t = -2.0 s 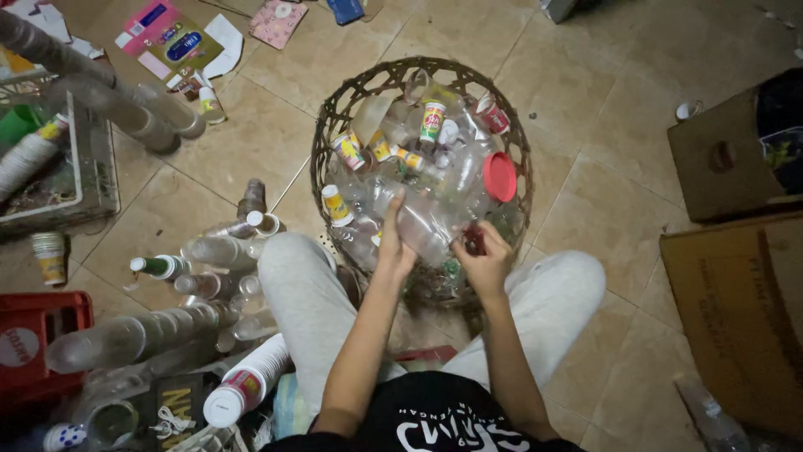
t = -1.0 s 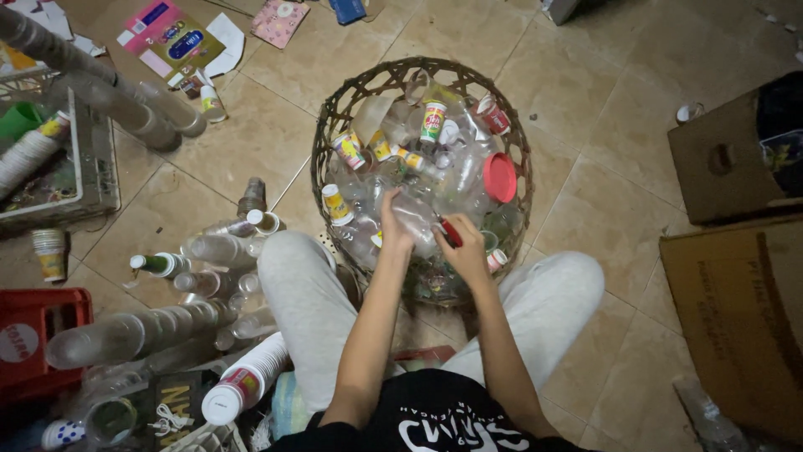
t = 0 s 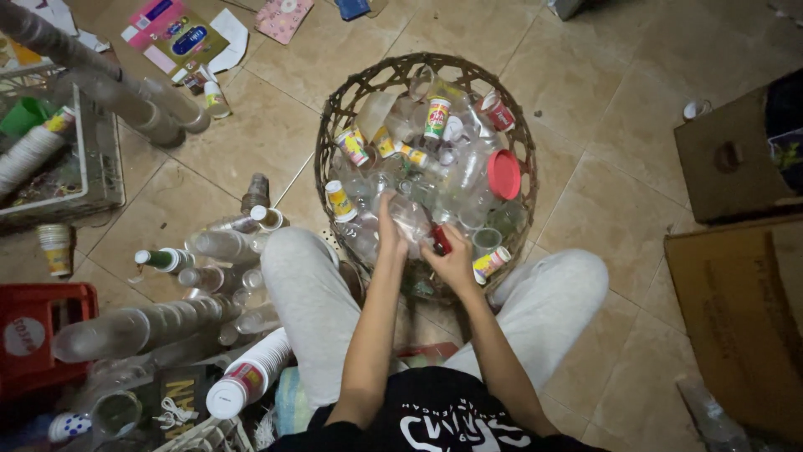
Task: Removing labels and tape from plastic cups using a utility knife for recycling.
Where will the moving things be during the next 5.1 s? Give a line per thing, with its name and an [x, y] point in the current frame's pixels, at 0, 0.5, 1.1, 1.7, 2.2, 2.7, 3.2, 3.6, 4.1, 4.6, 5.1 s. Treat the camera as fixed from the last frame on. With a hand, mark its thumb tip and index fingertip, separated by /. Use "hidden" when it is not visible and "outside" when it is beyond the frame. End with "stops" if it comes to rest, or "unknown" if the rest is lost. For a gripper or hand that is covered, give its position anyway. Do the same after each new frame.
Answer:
large clear plastic cup: [410, 222] [404, 223] [365, 202] [389, 198] [405, 213] [400, 211] [409, 230] [396, 234] [401, 230] [404, 233] [398, 225]
red utility knife: [440, 239] [433, 245] [469, 234] [489, 194] [491, 220] [494, 240] [483, 270] [482, 268] [478, 258] [487, 259] [472, 269]
left hand: [394, 191]/[401, 196] [395, 189]/[397, 193] [341, 187]/[357, 193] [398, 195]/[360, 171] [457, 223]/[402, 172] [441, 227]/[409, 178] [476, 240]/[422, 196] [444, 234]/[425, 203] [449, 235]/[436, 204] [448, 238]/[415, 209] [428, 223]/[383, 200]
right hand: [422, 245]/[431, 234] [421, 247]/[423, 239] [454, 227]/[458, 230] [466, 210]/[471, 198] [449, 238]/[462, 224] [514, 249]/[474, 241] [467, 287]/[464, 275] [462, 284]/[457, 268] [470, 271]/[481, 237] [473, 272]/[470, 254] [454, 282]/[449, 266]

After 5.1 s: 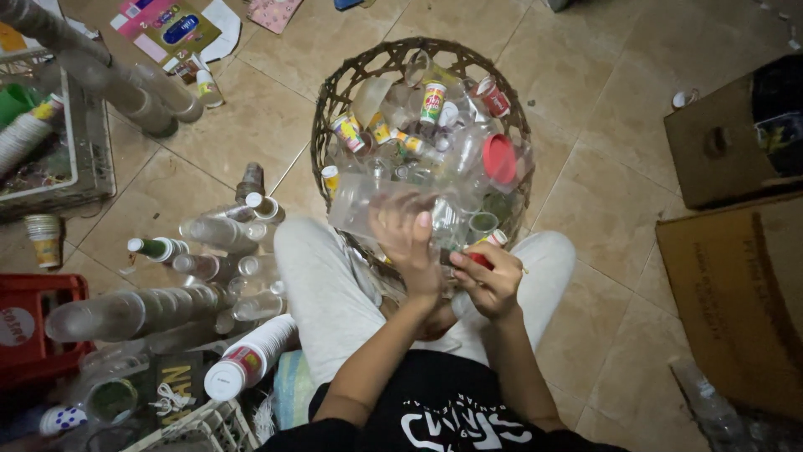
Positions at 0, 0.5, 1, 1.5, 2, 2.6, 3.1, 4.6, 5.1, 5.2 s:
large clear plastic cup: [397, 215] [393, 212] [394, 213] [397, 218] [391, 225] [393, 221] [400, 234] [418, 230] stops
red utility knife: [472, 260] [465, 256] [469, 262] [472, 261] [474, 263] [468, 250] [481, 268] [493, 269] stops
left hand: [428, 213]/[381, 190] [427, 208]/[375, 186] [426, 212]/[377, 192] [431, 217]/[385, 190] [426, 224]/[431, 201] [417, 221]/[436, 199] [453, 237]/[387, 196] [466, 245]/[403, 199] [469, 240]/[412, 196] [466, 243]/[406, 201]
right hand: [454, 273]/[449, 256] [452, 263]/[455, 245] [450, 272]/[447, 257] [454, 271]/[449, 257] [458, 276]/[452, 260] [460, 264]/[465, 239] [470, 277]/[464, 258] [477, 279]/[476, 272] [481, 274]/[479, 268] [480, 272]/[478, 268]

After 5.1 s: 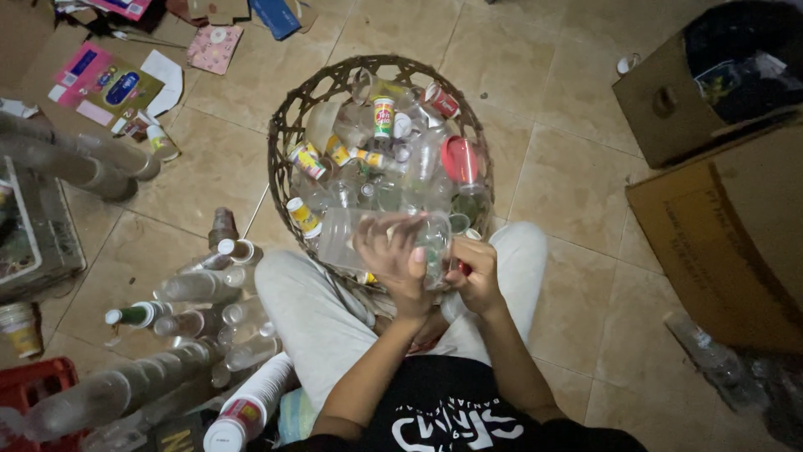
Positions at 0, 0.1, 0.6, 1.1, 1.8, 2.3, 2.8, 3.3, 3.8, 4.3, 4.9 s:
large clear plastic cup: [383, 244] [382, 243] [369, 260] [376, 280] [379, 242] [361, 175] [348, 226] [373, 241] [369, 248] [369, 242] [369, 241]
red utility knife: [462, 267] [460, 267] [455, 277] [459, 274] [472, 254] [472, 211] [452, 264] [460, 263] [457, 267] [455, 265] [452, 263]
left hand: [426, 246]/[367, 213] [426, 249]/[363, 219] [420, 265]/[351, 230] [435, 285]/[345, 245] [403, 252]/[378, 207] [435, 203]/[338, 167] [413, 232]/[313, 215] [430, 239]/[338, 223] [426, 243]/[356, 224] [430, 240]/[374, 208] [423, 241]/[334, 223]
right hand: [445, 276]/[447, 270] [443, 276]/[446, 270] [443, 295]/[443, 285] [471, 301]/[438, 270] [446, 256]/[447, 259] [442, 208]/[437, 212] [434, 281]/[433, 258] [444, 275]/[444, 254] [439, 279]/[443, 262] [438, 275]/[444, 264] [437, 271]/[442, 268]

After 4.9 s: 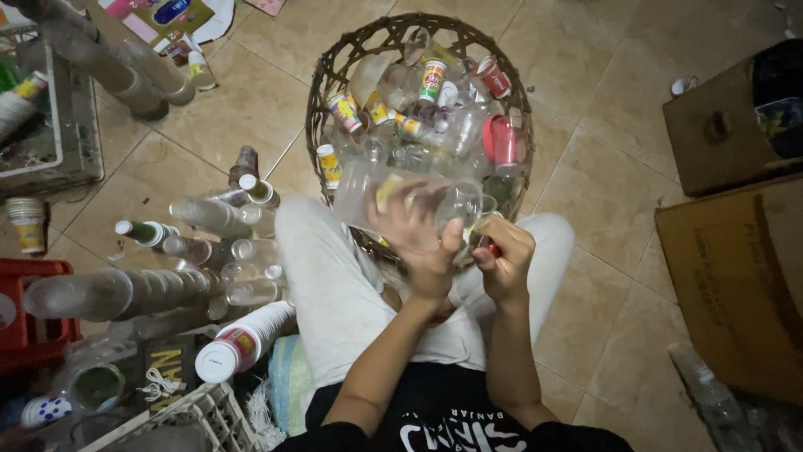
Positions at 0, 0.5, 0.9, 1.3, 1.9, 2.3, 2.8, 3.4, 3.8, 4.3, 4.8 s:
large clear plastic cup: [406, 206] [406, 216] [405, 211] [405, 214] [422, 226] [419, 223] [412, 224] [420, 190] [407, 212] [397, 220] [406, 222]
left hand: [464, 216]/[373, 181] [466, 227]/[428, 187] [473, 229]/[446, 189] [461, 234]/[436, 182] [484, 242]/[450, 199] [460, 259]/[454, 217] [462, 260]/[403, 181] [461, 228]/[416, 167] [470, 223]/[433, 183] [462, 224]/[428, 189] [466, 220]/[423, 188]
right hand: [473, 250]/[473, 248] [478, 258]/[477, 249] [479, 252]/[480, 247] [480, 250]/[481, 247] [493, 243]/[481, 243] [499, 249]/[487, 243] [493, 255]/[480, 246] [471, 245]/[477, 241] [471, 251]/[474, 242] [465, 246]/[466, 244] [481, 255]/[476, 243]

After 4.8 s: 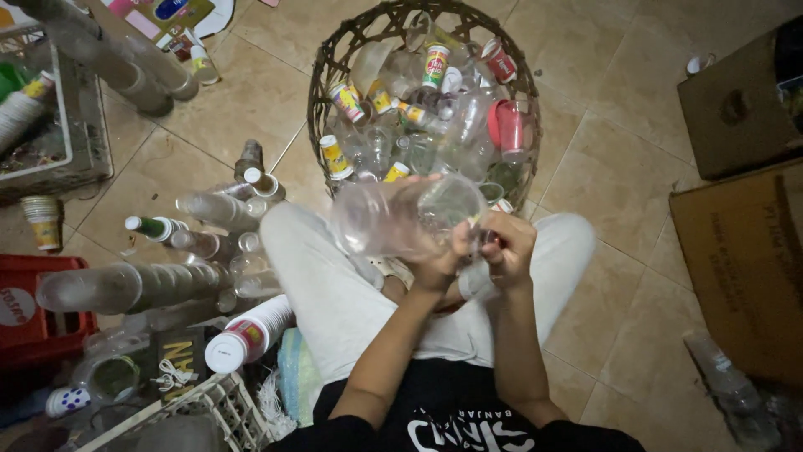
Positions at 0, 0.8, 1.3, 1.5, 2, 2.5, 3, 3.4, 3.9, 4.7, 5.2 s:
large clear plastic cup: [409, 218] [392, 228] [396, 235] [393, 230] [397, 221] [391, 223] [394, 230] [394, 231] [408, 222] [370, 202] [373, 198]
red utility knife: [489, 239] [485, 236] [474, 240] [473, 239] [483, 235] [480, 244] [478, 248] [479, 244] [490, 236] [484, 225] [456, 235]
left hand: [470, 216]/[426, 185] [467, 222]/[419, 187] [457, 232]/[371, 197] [455, 228]/[367, 191] [461, 230]/[369, 186] [458, 231]/[387, 181] [464, 236]/[364, 193] [463, 237]/[397, 189] [471, 230]/[404, 182] [426, 216]/[380, 170] [433, 213]/[398, 172]
right hand: [485, 252]/[480, 239] [476, 259]/[470, 223] [471, 250]/[469, 224] [475, 249]/[464, 228] [484, 243]/[474, 220] [484, 257]/[475, 220] [485, 255]/[471, 233] [487, 248]/[472, 233] [499, 238]/[483, 213] [460, 227]/[454, 229] [441, 243]/[452, 242]

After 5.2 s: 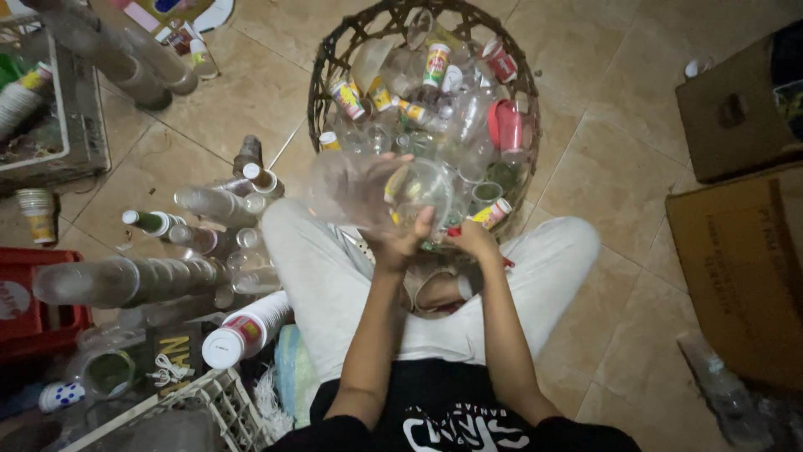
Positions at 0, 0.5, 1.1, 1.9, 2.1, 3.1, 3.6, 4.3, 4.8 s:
large clear plastic cup: [380, 195] [407, 205] [391, 193] [410, 212] [417, 216] [423, 230] [424, 239] [413, 219] [402, 212]
red utility knife: [459, 234] [497, 257] [493, 213] [496, 247] [498, 249] [504, 250] [504, 246] [503, 222] [495, 250]
left hand: [440, 211]/[405, 170] [465, 218]/[405, 168] [463, 212]/[397, 158] [487, 238]/[433, 183] [494, 227]/[446, 190] [486, 261]/[410, 181] [474, 261]/[386, 196] [456, 251]/[411, 177] [454, 250]/[396, 162]
right hand: [443, 241]/[455, 241] [457, 229]/[461, 234] [476, 216]/[486, 192] [484, 259]/[482, 249] [494, 261]/[483, 254] [504, 257]/[488, 257] [477, 265]/[485, 236] [481, 218]/[483, 217] [449, 226]/[450, 220]

